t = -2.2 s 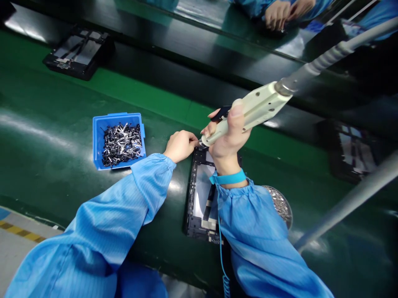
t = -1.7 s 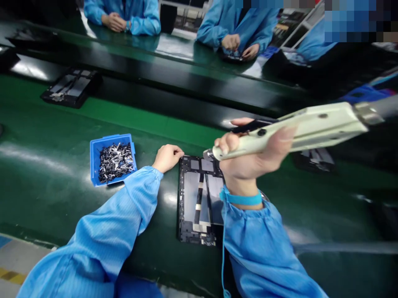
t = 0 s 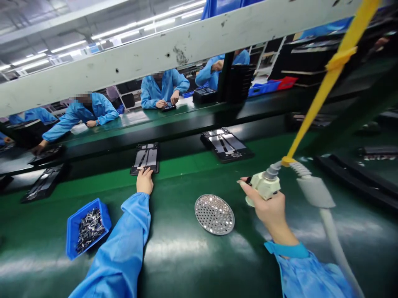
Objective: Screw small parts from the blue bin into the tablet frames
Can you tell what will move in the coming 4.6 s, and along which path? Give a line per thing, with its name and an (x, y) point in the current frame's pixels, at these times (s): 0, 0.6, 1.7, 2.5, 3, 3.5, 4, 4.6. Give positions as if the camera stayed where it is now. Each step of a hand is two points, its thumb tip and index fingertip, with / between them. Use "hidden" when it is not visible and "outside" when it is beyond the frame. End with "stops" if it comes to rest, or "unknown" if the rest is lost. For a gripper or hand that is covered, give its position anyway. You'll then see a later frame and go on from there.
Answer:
cream electric screwdriver: (262, 186) (249, 183) (243, 192) (263, 198) (269, 201) (275, 205) (210, 248) (182, 263)
black tablet frame: (146, 158) (112, 167) stops
black tablet frame: (225, 144) (225, 144) (225, 144) (225, 144) (193, 156) (159, 170) (168, 233) (174, 232)
left hand: (151, 177)/(157, 171) (172, 191)/(167, 196) (173, 192)/(168, 196) (174, 176)/(171, 182) unknown
right hand: (240, 183)/(243, 181) (232, 181)/(224, 183) (225, 185)/(219, 185) (240, 191)/(228, 185) (252, 196)/(235, 188) (253, 198)/(235, 191) (200, 253)/(187, 234) (173, 270)/(167, 251)

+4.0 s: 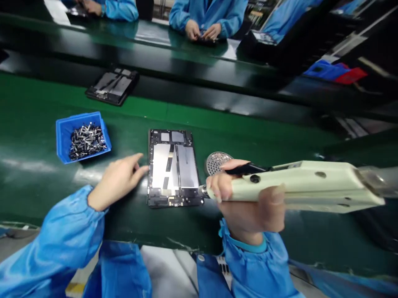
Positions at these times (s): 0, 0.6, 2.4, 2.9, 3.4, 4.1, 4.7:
cream electric screwdriver: (295, 187) (229, 193) (297, 166) (297, 165) (308, 181) (316, 185) (312, 175)
small metal part: hidden hidden hidden (155, 143) (155, 133) stops
left hand: (145, 166)/(142, 155) (109, 143)/(104, 144) unknown
right hand: (280, 189)/(228, 169) (214, 196)/(188, 179) (280, 156)/(252, 155) (281, 157)/(256, 152) (320, 180)/(274, 162) (326, 180)/(276, 163) (312, 168)/(266, 156)

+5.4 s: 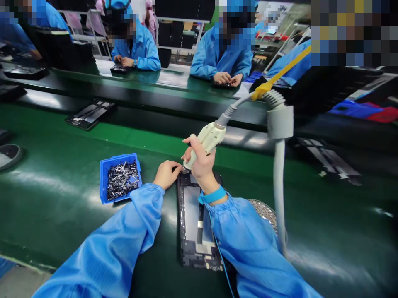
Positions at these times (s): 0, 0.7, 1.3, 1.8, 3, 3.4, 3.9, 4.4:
cream electric screwdriver: (205, 142) (200, 145) outside (367, 221) outside (395, 249) (377, 244) (368, 242)
black tablet frame: (200, 219) (200, 219) (200, 219) (209, 214) (234, 139) stops
left hand: (180, 167)/(184, 169) (180, 169)/(183, 170) (178, 165)/(179, 167) (205, 259)/(217, 235) (214, 181)/(202, 185) (216, 183)/(204, 186) stops
right hand: (189, 136)/(186, 145) (183, 139)/(183, 150) (370, 181)/(322, 172) (330, 200)/(325, 201) outside/(347, 220) (381, 246)/(315, 216) (358, 239)/(307, 211) (350, 237)/(302, 212)

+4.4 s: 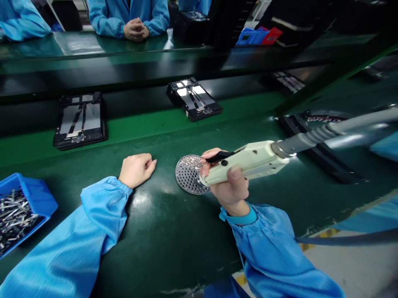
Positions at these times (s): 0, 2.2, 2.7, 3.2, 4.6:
cream electric screwdriver: (244, 164) (249, 179) (310, 264) (204, 273) (254, 167)
black tablet frame: (195, 99) (144, 107) (150, 202) stops
left hand: (153, 161)/(145, 169) (124, 102)/(115, 99) (136, 211)/(125, 187) (60, 202)/(52, 202) unknown
right hand: (231, 168)/(207, 158) (247, 184)/(206, 175) unknown

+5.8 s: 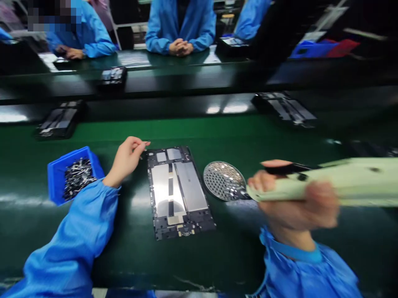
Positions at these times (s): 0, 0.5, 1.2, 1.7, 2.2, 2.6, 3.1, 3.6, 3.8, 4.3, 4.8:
cream electric screwdriver: (330, 184) (291, 188) (172, 118) (150, 122) (150, 123) (229, 116) (297, 147) (279, 142) (291, 148) (295, 166) (283, 165)
black tablet frame: (178, 190) (178, 190) (178, 190) (178, 190) (178, 190) (178, 190) (177, 190) (147, 120) (142, 112) (102, 118) (102, 118)
small metal part: (149, 146) (151, 152) (153, 154) (156, 153) (155, 152) hidden hidden hidden hidden hidden hidden
left hand: (145, 144)/(141, 146) (147, 152)/(148, 155) (150, 152)/(151, 154) (152, 153)/(155, 153) (151, 152)/(153, 154) (147, 151)/(148, 154) (177, 202)/(181, 190) (153, 137)/(159, 126) (145, 129)/(148, 120) (180, 147)/(171, 155) (181, 148)/(172, 155)
right hand: (310, 180)/(263, 165) (296, 184)/(257, 169) (153, 111)/(154, 123) (135, 117)/(139, 125) (133, 117)/(139, 130) (214, 102)/(199, 111) (273, 136)/(273, 137) (260, 138)/(259, 137) (271, 136)/(266, 137) (294, 165)/(249, 157) (281, 164)/(241, 155)

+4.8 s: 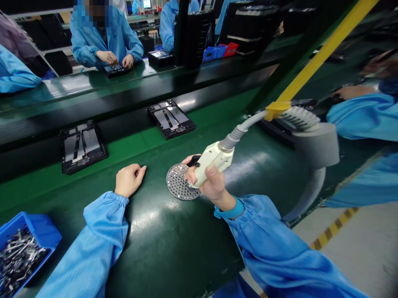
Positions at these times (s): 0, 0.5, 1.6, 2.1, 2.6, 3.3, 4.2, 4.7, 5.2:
cream electric screwdriver: (211, 164) (209, 165) (221, 169) (226, 179) (235, 198) (171, 267) (211, 267) (224, 173) (220, 170)
black tablet frame: (170, 118) (170, 118) (155, 124) (131, 146) (143, 225) (147, 217) stops
small metal part: hidden hidden hidden hidden hidden hidden (29, 234) (84, 202) (111, 185)
left hand: (145, 167)/(139, 177) (144, 167)/(138, 176) (148, 127)/(141, 126) (112, 138)/(108, 137) (135, 234)/(124, 214) (69, 233)/(61, 239) (24, 235)/(34, 232) (79, 208)/(78, 194) (107, 186)/(107, 182)
right hand: (207, 166)/(186, 163) (202, 167)/(185, 166) (219, 169)/(194, 165) unknown

